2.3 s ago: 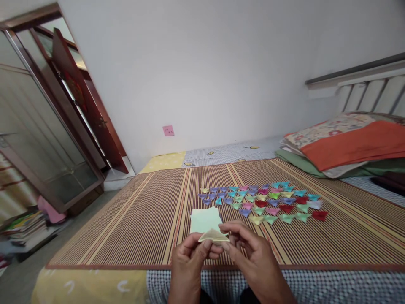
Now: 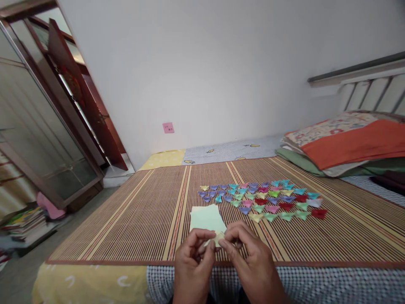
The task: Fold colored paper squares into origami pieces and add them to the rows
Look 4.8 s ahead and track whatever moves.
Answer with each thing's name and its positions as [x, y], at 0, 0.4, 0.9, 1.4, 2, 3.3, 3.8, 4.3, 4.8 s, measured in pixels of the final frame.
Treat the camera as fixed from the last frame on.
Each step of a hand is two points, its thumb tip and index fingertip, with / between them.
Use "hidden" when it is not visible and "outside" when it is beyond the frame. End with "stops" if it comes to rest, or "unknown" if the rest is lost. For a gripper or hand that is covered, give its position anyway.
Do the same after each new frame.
pale yellow origami paper: [218, 239] [219, 241] [221, 245] [224, 245] [220, 250] [220, 243] [220, 244] [220, 245] [220, 247]
left hand: [217, 240]/[215, 238] [219, 239]/[218, 242] [223, 243]/[221, 244] [223, 244]/[215, 248] [227, 247]/[226, 249] [216, 243]/[217, 242] [216, 243]/[218, 245] [216, 246]/[218, 250] [216, 247]/[217, 250]
right hand: [225, 236]/[228, 249] [224, 236]/[227, 250] [223, 240]/[219, 243] [229, 238]/[229, 249] [224, 241]/[227, 254] [229, 245]/[228, 252] [231, 247]/[227, 251] [227, 248]/[220, 246] [226, 251]/[220, 249]

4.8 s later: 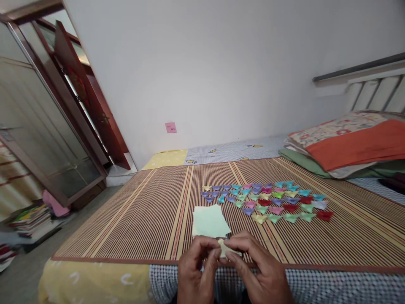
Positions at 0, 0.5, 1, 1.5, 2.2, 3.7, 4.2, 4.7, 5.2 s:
pale yellow origami paper: [224, 247] [223, 248] [224, 249] [224, 252] [225, 251] [222, 252] [227, 271] [227, 271] [224, 272]
left hand: [220, 247]/[221, 250] [216, 246]/[220, 247] [219, 246]/[215, 253] [222, 250]/[220, 250] [222, 251]/[223, 259] [221, 246]/[216, 252] [225, 258]/[219, 261] [225, 266]/[221, 268] [219, 272]/[225, 279]
right hand: [230, 251]/[224, 249] [230, 251]/[224, 250] [230, 253]/[223, 245] [229, 253]/[222, 249] [229, 254]/[225, 254] [228, 254]/[223, 245] [225, 253]/[225, 264] [229, 259]/[232, 273] [229, 261]/[233, 276]

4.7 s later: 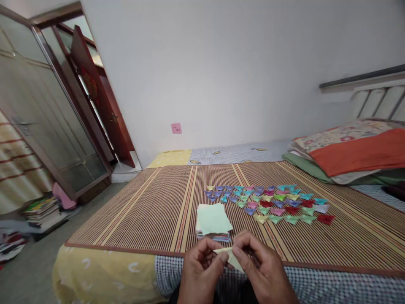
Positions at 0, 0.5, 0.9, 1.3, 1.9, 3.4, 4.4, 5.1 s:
pale yellow origami paper: [230, 257] [228, 256] [224, 259] [213, 248] [212, 247] [217, 196] [212, 195] [211, 191]
left hand: [229, 251]/[226, 255] [225, 254]/[229, 262] [228, 259]/[226, 272] [216, 249]/[214, 247] [214, 247]/[211, 260] [213, 186]/[214, 200] [214, 193]/[213, 188] [212, 192]/[211, 183]
right hand: [233, 246]/[235, 259] [233, 247]/[236, 260] [224, 246]/[229, 259] [213, 259]/[221, 271] [219, 256]/[230, 275] [216, 187]/[218, 198] [212, 187]/[213, 194] [216, 191]/[213, 192]

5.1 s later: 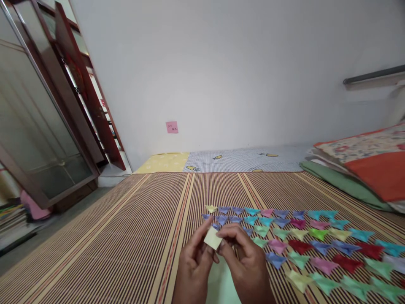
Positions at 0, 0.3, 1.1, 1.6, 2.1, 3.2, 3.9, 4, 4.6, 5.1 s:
pale yellow origami paper: [213, 239] [213, 235] [223, 247] [219, 253] [210, 237] [210, 244] [212, 234] [211, 234] [212, 234] [213, 238]
left hand: [215, 242]/[213, 219] [208, 234]/[209, 223] [232, 249]/[228, 267] [223, 245]/[222, 262] [207, 237]/[210, 236] [213, 249]/[213, 249] [210, 241]/[209, 239] [209, 241]/[208, 239] [213, 240]/[210, 242] [212, 239]/[208, 244]
right hand: [223, 239]/[218, 241] [224, 238]/[217, 240] [222, 233]/[224, 246] [219, 236]/[220, 247] [218, 247]/[214, 244] [217, 246]/[219, 251] [218, 240]/[217, 245] [216, 240]/[216, 243] [217, 237]/[218, 245] [218, 238]/[220, 244]

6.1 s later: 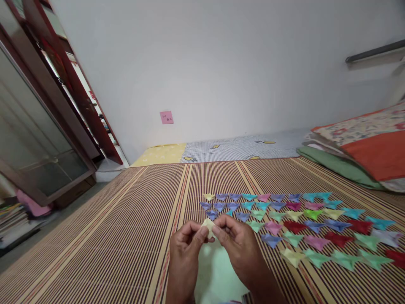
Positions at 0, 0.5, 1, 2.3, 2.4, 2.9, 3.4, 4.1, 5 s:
left hand: [209, 224]/[209, 238] [215, 229]/[212, 240] [215, 229]/[208, 225] [209, 229]/[212, 228] [208, 227]/[210, 225] [205, 220]/[208, 219] [206, 222]/[207, 223] [205, 222]/[203, 225] [211, 225]/[210, 230]
right hand: [211, 224]/[213, 238] [212, 228]/[211, 233] [212, 229]/[215, 236] [213, 226]/[214, 238] [212, 225]/[214, 237] [218, 224]/[217, 231] [216, 225]/[216, 232] stops

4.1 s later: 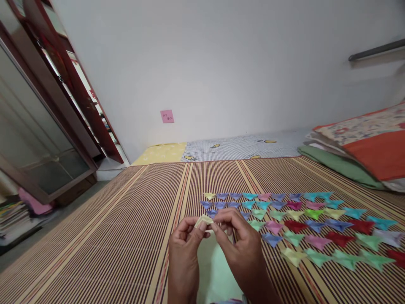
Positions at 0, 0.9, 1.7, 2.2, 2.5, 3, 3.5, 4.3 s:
pale yellow origami paper: [204, 223] [208, 225] [210, 223] [208, 223] [208, 224] [209, 227] [206, 232] [210, 239]
left hand: [206, 221]/[203, 224] [212, 224]/[211, 229] [208, 224]/[209, 234] [208, 225]/[208, 235] [206, 226]/[207, 237] [198, 222]/[200, 218] [205, 231]/[203, 231] [218, 236]/[215, 242]
right hand: [216, 224]/[215, 228] [213, 222]/[214, 231] [212, 222]/[214, 234] [209, 227]/[211, 235] [208, 225]/[211, 234] [215, 225]/[213, 237] [212, 229]/[209, 242] [214, 233]/[210, 238]

